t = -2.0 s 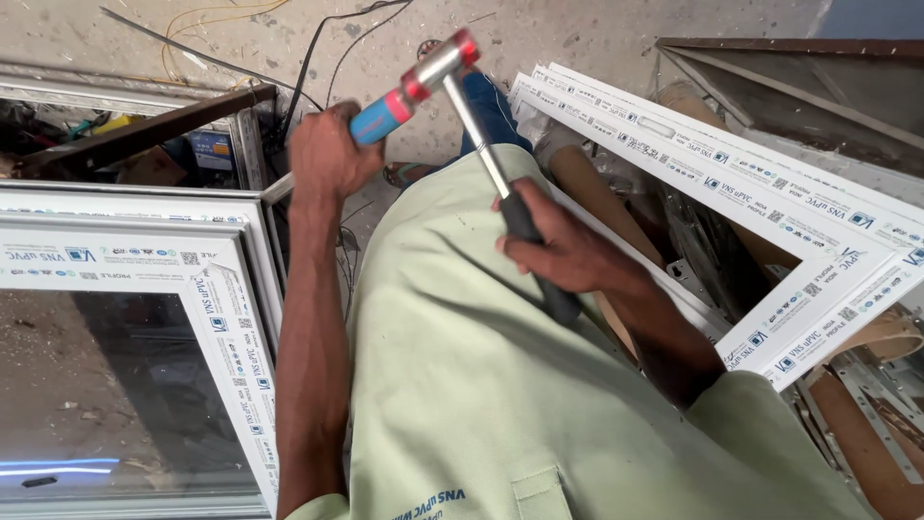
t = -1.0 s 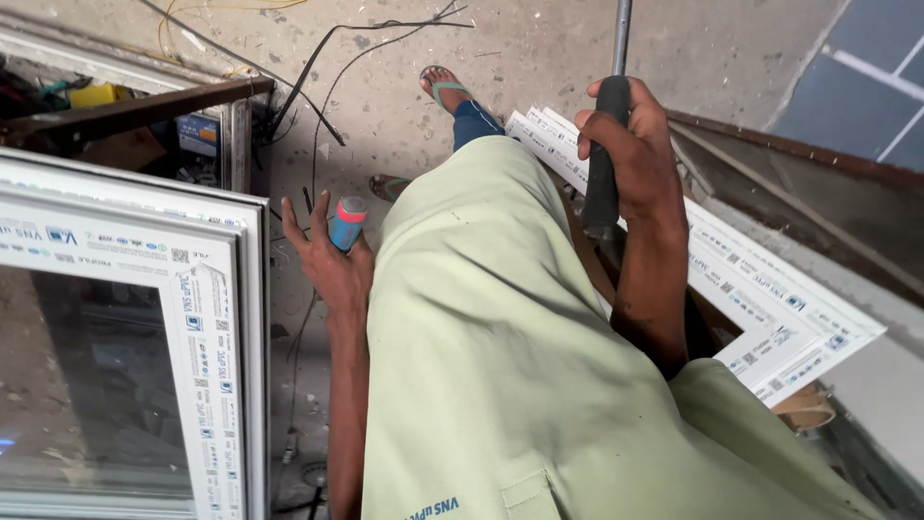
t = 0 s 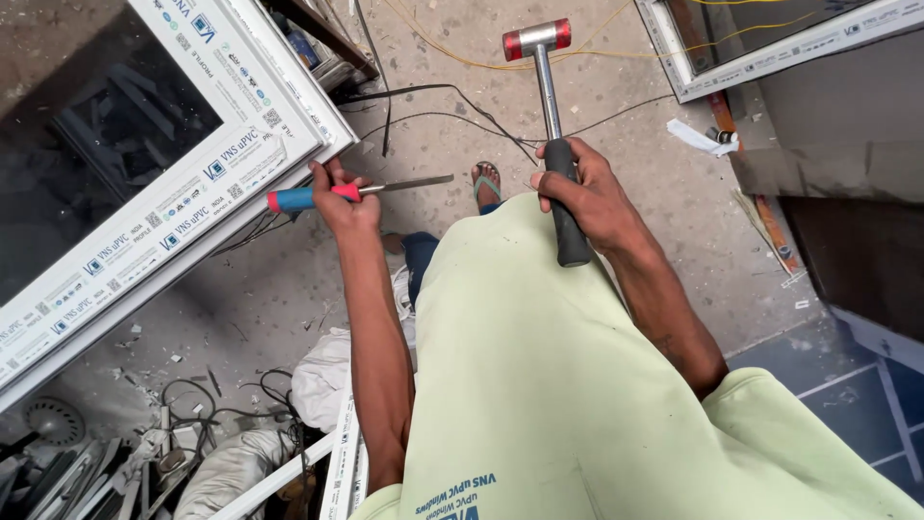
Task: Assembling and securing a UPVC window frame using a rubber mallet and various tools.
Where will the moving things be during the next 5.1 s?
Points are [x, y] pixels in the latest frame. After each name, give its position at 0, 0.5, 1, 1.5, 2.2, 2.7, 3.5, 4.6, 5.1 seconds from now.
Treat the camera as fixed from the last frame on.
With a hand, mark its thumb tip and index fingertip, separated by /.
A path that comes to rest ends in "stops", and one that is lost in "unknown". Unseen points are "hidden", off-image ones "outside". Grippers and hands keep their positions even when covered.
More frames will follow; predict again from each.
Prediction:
red-faced mallet with black grip: [553, 133] [603, 130] [585, 125] [576, 130] [595, 117] [571, 120] [522, 128] [418, 160] [467, 151]
chisel with blue and red handle: [354, 191] [356, 186] [363, 183] [363, 187] [369, 175] [370, 178] [374, 204] [353, 247] [370, 227]
left hand: [308, 163]/[315, 159] [307, 158]/[314, 154] [316, 149]/[329, 142] [326, 154]/[333, 152] [342, 139]/[345, 145] [344, 148]/[342, 145] [362, 171]/[359, 173] [350, 217]/[353, 219] [393, 187]/[385, 189]
right hand: [535, 180]/[535, 158] [575, 165]/[579, 148] [558, 159]/[562, 143] [552, 163]/[554, 150] [570, 153]/[572, 136] [547, 152]/[549, 140] [516, 177]/[515, 159] [438, 207]/[434, 159] [470, 200]/[471, 176]

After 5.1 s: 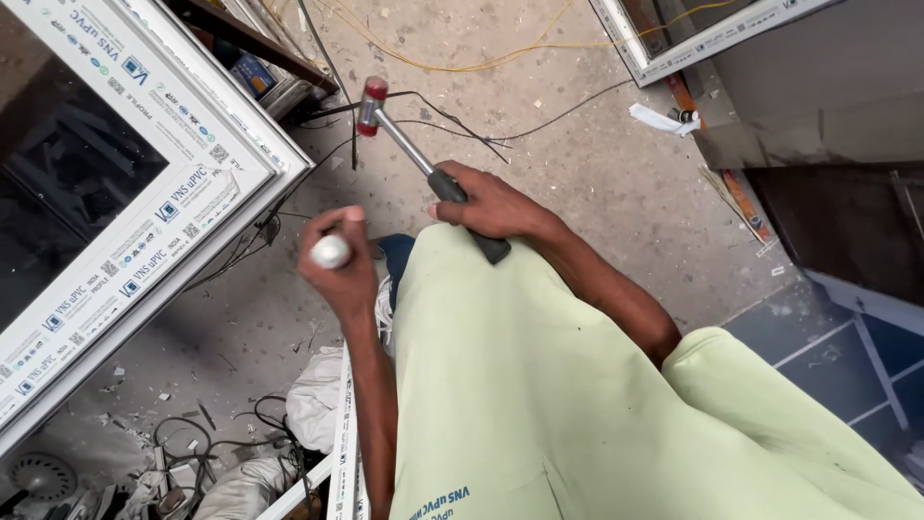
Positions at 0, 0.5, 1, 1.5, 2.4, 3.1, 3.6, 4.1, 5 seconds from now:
red-faced mallet with black grip: [426, 166] [526, 144] [519, 144] [512, 145] [549, 132] [535, 134] [543, 134] [564, 164] [539, 157]
chisel with blue and red handle: [335, 253] [408, 184] [399, 165] [401, 154] [397, 152] [397, 149] [403, 146] [405, 142] [395, 116]
left hand: [354, 211]/[346, 213] [461, 186]/[451, 173] [435, 179]/[437, 160] [444, 159]/[435, 148] [437, 155]/[431, 143] [440, 149]/[431, 142] [445, 149]/[435, 139] [441, 140]/[438, 128] [429, 104]/[424, 89]
right hand: [434, 214]/[434, 189] [515, 185]/[525, 164] [514, 189]/[523, 166] [507, 190]/[513, 168] [537, 173]/[542, 155] [526, 178]/[530, 160] [533, 175]/[533, 158] [560, 197]/[550, 179] [542, 202]/[541, 171]

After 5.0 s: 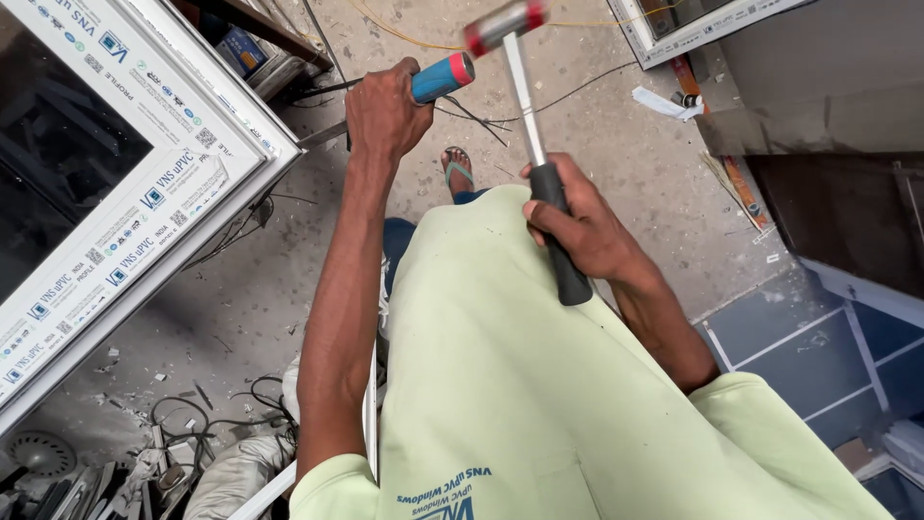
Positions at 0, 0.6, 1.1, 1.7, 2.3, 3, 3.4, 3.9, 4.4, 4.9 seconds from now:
red-faced mallet with black grip: [536, 152] [559, 158] [568, 158] [532, 196] [581, 142] [562, 149] [576, 142] [516, 145] [495, 156] [347, 201]
chisel with blue and red handle: [387, 103] [390, 119] [401, 128] [387, 131] [411, 161] [384, 171] [327, 219] [330, 233] [313, 238] [314, 250]
left hand: [423, 91]/[418, 74] [436, 111]/[424, 103] [445, 128]/[439, 123] [431, 141]/[427, 133] [443, 174]/[444, 160] [432, 179]/[423, 161] [361, 202]/[331, 157] [353, 216]/[320, 178] [330, 219]/[306, 189] [329, 242]/[309, 204]
right hand: [538, 199]/[538, 166] [553, 197]/[535, 182] [563, 179]/[551, 168] [533, 221]/[519, 215] [583, 157]/[565, 151] [564, 160]/[547, 158] [578, 149]/[559, 151] [519, 153]/[504, 157] [496, 161]/[484, 165] [347, 215]/[344, 199]

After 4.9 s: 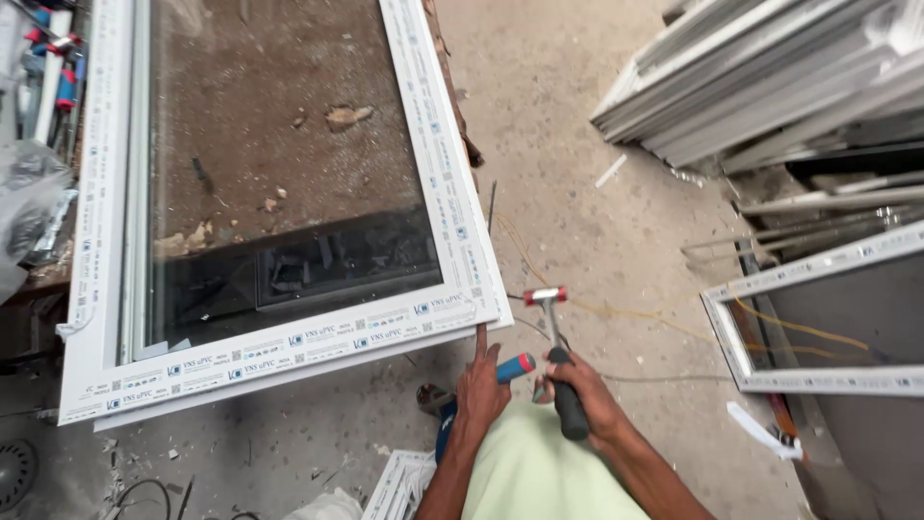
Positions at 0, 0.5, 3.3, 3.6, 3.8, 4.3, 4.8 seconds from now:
red-faced mallet with black grip: [559, 352] [607, 310] hidden hidden hidden outside outside
chisel with blue and red handle: [484, 381] [484, 417] hidden hidden outside outside outside
left hand: [497, 381]/[498, 348] [494, 405]/[486, 394] unknown
right hand: [560, 361]/[552, 351] [589, 320]/[587, 323] outside outside outside outside outside

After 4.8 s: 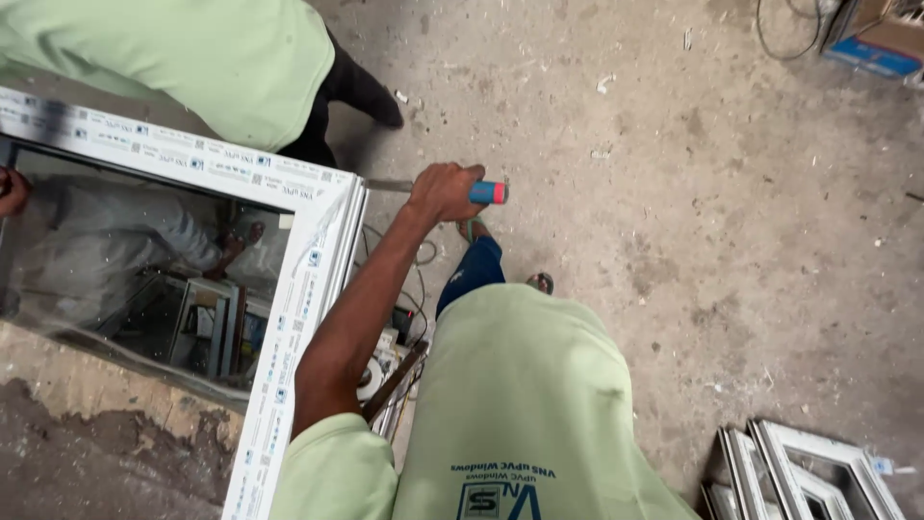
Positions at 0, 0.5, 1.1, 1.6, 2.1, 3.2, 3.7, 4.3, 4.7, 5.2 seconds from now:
red-faced mallet with black grip: [618, 287] [609, 308] [573, 214] [576, 202] [559, 214] [626, 232] [612, 264] [623, 258] [631, 273] [645, 276]
chisel with blue and red handle: [436, 189] [424, 178] [423, 175] [420, 180] [418, 175] [439, 234] [377, 247] [382, 240] [436, 221] [419, 185]
left hand: [477, 203]/[472, 189] [464, 193]/[460, 183] [461, 183]/[456, 177] [456, 185]/[453, 174] [452, 181]/[447, 171] [474, 237]/[474, 223] [404, 232]/[351, 198] [401, 231]/[360, 202] [470, 217]/[463, 209] [457, 184]/[450, 179]
right hand: [591, 298]/[600, 303] [597, 303]/[602, 311] [569, 225]/[562, 242] [571, 218]/[559, 236] [552, 232]/[546, 251] [627, 237]/[614, 254] [613, 267]/[602, 286] [624, 260]/[611, 280] [633, 273]/[619, 292] [647, 274]/[632, 290]

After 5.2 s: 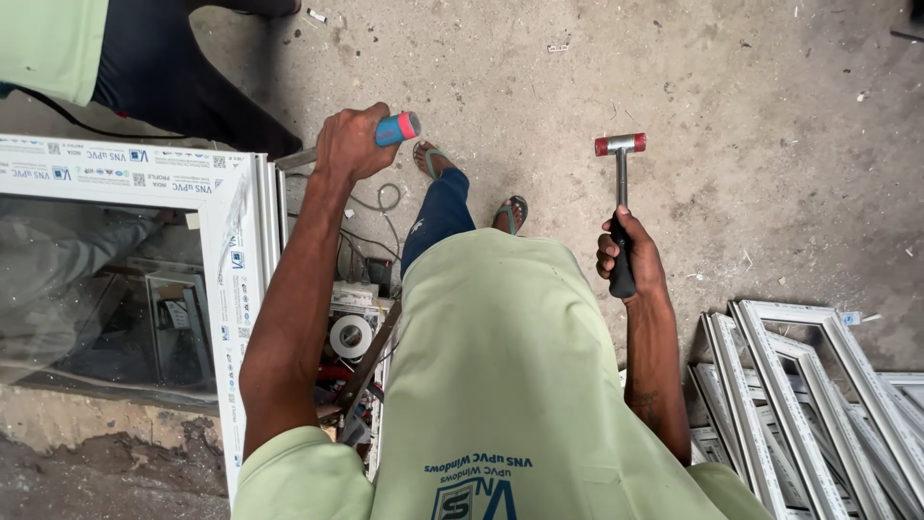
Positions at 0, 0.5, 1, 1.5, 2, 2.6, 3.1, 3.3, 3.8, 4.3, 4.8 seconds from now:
red-faced mallet with black grip: [622, 209] [588, 171] [561, 158] [544, 127] [538, 131] [473, 151] [491, 152] [549, 117] [585, 144] [633, 182] [636, 173]
chisel with blue and red handle: [348, 144] [343, 144] [349, 139] [348, 135] [351, 140] [348, 131] [349, 139] [348, 137] [384, 202] [351, 170] [353, 174]
left hand: [394, 135]/[384, 131] [388, 142]/[380, 136] [393, 138]/[387, 127] [390, 130]/[380, 121] [392, 131]/[386, 121] [391, 127]/[385, 114] [390, 133]/[382, 119] [389, 132]/[383, 119] [404, 212]/[410, 197] [396, 180]/[385, 171] [390, 182]/[380, 174]
right hand: [625, 208]/[610, 227] [589, 178]/[578, 199] [558, 173]/[547, 193] [529, 151]/[517, 176] [530, 148]/[520, 171] [483, 177]/[486, 195] [494, 176]/[496, 194] [527, 139]/[521, 160] [580, 161]/[573, 179] [633, 191]/[621, 204] [632, 184]/[620, 199]

